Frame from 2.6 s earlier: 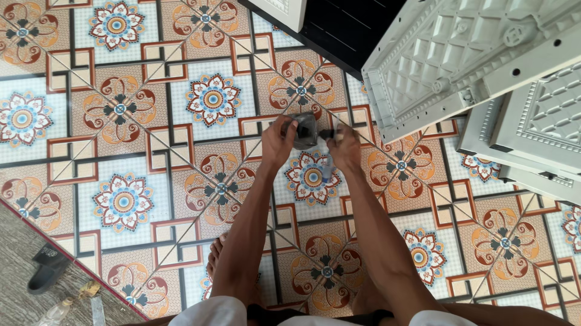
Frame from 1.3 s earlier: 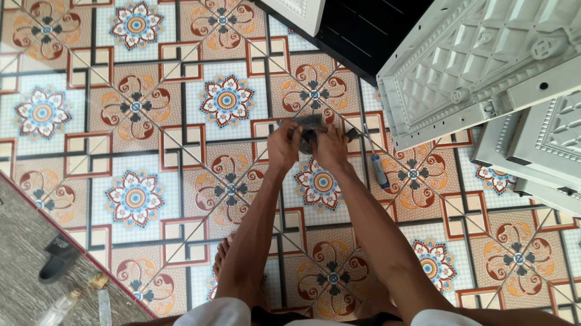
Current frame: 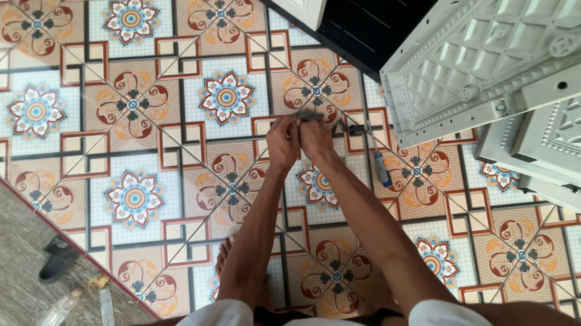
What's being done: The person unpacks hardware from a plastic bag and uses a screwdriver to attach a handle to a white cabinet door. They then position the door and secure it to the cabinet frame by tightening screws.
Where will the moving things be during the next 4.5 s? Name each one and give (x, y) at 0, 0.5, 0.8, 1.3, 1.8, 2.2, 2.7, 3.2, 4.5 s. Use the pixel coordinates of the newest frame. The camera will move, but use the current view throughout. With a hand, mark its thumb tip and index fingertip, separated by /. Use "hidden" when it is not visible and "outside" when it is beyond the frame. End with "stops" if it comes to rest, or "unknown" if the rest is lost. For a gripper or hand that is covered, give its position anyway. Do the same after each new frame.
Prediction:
gray plastic bag: (307, 119) (306, 120) (306, 126) (306, 131) (299, 124) (283, 116) (281, 116) (280, 119) (318, 130)
bunch of black plastic hardware pieces: hidden hidden hidden hidden (325, 116) (338, 124) (332, 131) (326, 134) (326, 134)
left hand: (296, 122)/(296, 119) (297, 123)/(297, 122) (281, 120)/(281, 118) (294, 119)/(296, 117) (276, 126)/(291, 123) (258, 124)/(273, 121) (254, 125)/(268, 121) (260, 117)/(274, 112) (295, 121)/(303, 121)
right hand: (301, 131)/(303, 135) (303, 133)/(304, 145) (310, 137)/(312, 130) (311, 136)/(308, 125) (311, 128)/(311, 114) (340, 124)/(337, 115) (328, 142)/(325, 124) (327, 107)/(322, 105) (307, 137)/(305, 129)

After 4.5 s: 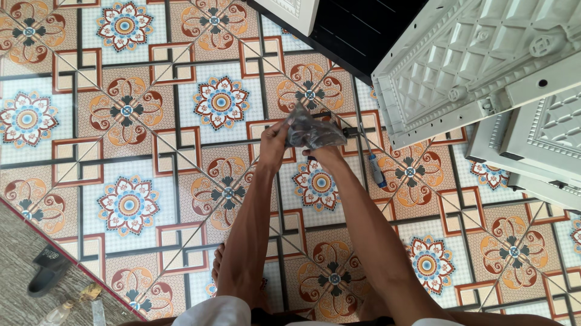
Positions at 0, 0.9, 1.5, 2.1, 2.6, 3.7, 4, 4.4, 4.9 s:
gray plastic bag: (311, 131) (292, 122) (279, 127) (280, 134) (273, 136) (272, 136) (268, 138) stops
left hand: (288, 124)/(296, 124) (255, 113)/(264, 118) (236, 124)/(246, 127) (244, 129)/(242, 130) (265, 134)/(246, 126) (277, 147)/(273, 147) stops
right hand: (300, 138)/(298, 132) (310, 132)/(303, 132) (323, 130)/(321, 127) (326, 128)/(333, 128) (299, 153)/(300, 146) (309, 140)/(309, 135) (304, 141)/(301, 137) (286, 151)/(285, 145) (285, 152)/(288, 138)

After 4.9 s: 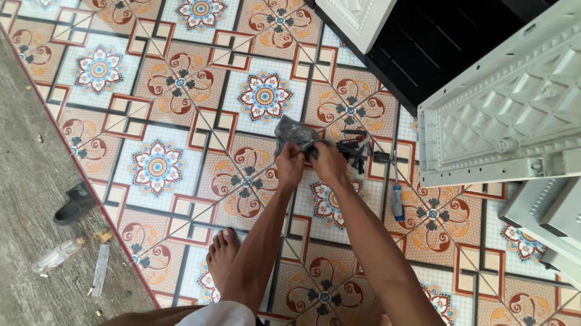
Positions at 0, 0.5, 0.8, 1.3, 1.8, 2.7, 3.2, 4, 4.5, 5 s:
gray plastic bag: (296, 134) (298, 134) (298, 139) (305, 135) (337, 129) (331, 143) (330, 144) (328, 138) (285, 126) (289, 118)
small metal screw: hidden hidden hidden hidden hidden hidden hidden hidden (328, 131) (353, 138)
left hand: (300, 153)/(297, 149) (293, 147)/(289, 141) (285, 137)/(284, 135) (300, 134)/(300, 133) (291, 128)/(296, 128) (316, 144)/(315, 128) (311, 140)/(312, 126) (306, 140)/(310, 132) (271, 122)/(255, 117) (346, 137)/(347, 136)
right hand: (309, 157)/(316, 144) (307, 159)/(311, 151) (353, 146)/(357, 139) (316, 146)/(312, 144) (346, 127)/(343, 120) (332, 149)/(329, 138) (329, 152)/(329, 142) (326, 143)/(332, 135) (331, 134)/(330, 134) (361, 143)/(358, 140)

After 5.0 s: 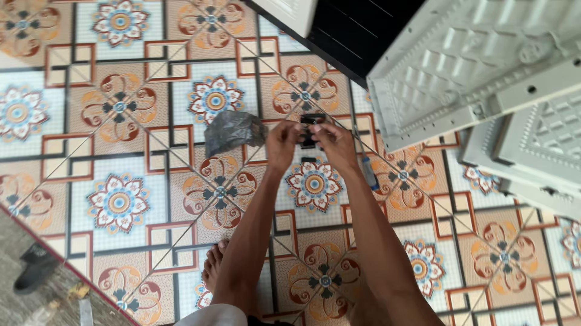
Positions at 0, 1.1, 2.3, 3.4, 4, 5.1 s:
blue-handled screwdriver: (367, 165) (366, 161) (541, 80) (564, 57) outside (528, 37)
white cabinet door with lattice pattern: (472, 68) (472, 68) outside outside outside outside
small metal screw: (307, 129) hidden hidden hidden (449, 32) hidden
left hand: (300, 129)/(301, 128) (344, 114)/(341, 117) (392, 28)/(400, 35) outside/(479, 1) (488, 10)/(489, 6) (481, 5)/(479, 12)
right hand: (315, 132)/(313, 130) (359, 166)/(372, 160) (479, 66)/(483, 54) (512, 42)/(518, 22) outside/(554, 84) (513, 27)/(509, 22)

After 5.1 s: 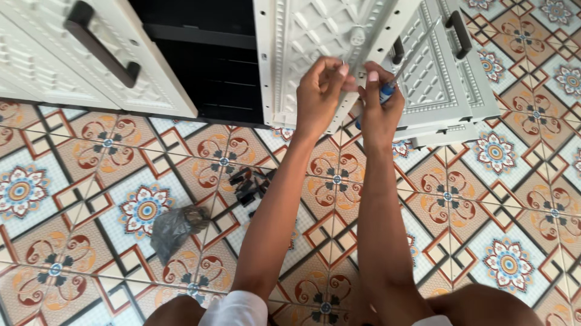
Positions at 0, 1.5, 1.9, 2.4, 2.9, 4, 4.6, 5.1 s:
blue-handled screwdriver: (388, 89) (360, 108) (357, 106) (356, 101) (356, 102) (348, 104) stops
white cabinet door with lattice pattern: (327, 50) (316, 31) stops
small metal screw: hidden (355, 51) (348, 49) (351, 40) stops
left hand: (344, 68)/(345, 71) (348, 33)/(354, 38) (349, 34)/(351, 41) (350, 36)/(352, 42) (349, 37)/(352, 43) (353, 39)/(354, 48) (349, 40)/(353, 45) (350, 43)/(352, 50)
right hand: (374, 74)/(369, 67) (355, 118)/(357, 101) (352, 114)/(356, 98) (351, 109)/(355, 94) (352, 109)/(355, 95) (343, 110)/(347, 103) (344, 108)/(342, 99) (354, 106)/(342, 101)

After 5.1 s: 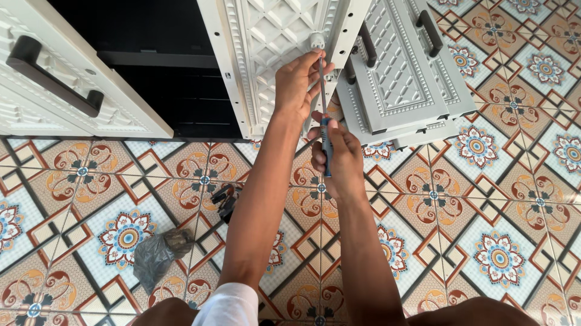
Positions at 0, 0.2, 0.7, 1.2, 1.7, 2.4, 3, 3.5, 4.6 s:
blue-handled screwdriver: (325, 121) (322, 128) (299, 148) (294, 159) (251, 190) (252, 213) hidden hidden (206, 210)
white cabinet door with lattice pattern: (280, 50) (280, 50) (280, 50) (280, 50) (190, 153) (179, 209) (178, 200) (192, 210) (116, 239)
small metal screw: (320, 52) (315, 62) hidden hidden hidden hidden hidden hidden hidden
left hand: (317, 53)/(322, 59) (315, 62)/(316, 68) (289, 100)/(287, 106) outside (237, 166)/(234, 169) (232, 191)/(233, 195) (222, 193)/(216, 192) outside/(194, 9) (177, 209)/(178, 203)
right hand: (330, 124)/(316, 118) (322, 133)/(320, 132) (301, 154)/(299, 155) (293, 164)/(290, 172) (248, 191)/(250, 199) (240, 201)/(239, 216) (211, 242)/(230, 236) (194, 217)/(209, 221) (165, 225)/(172, 223)

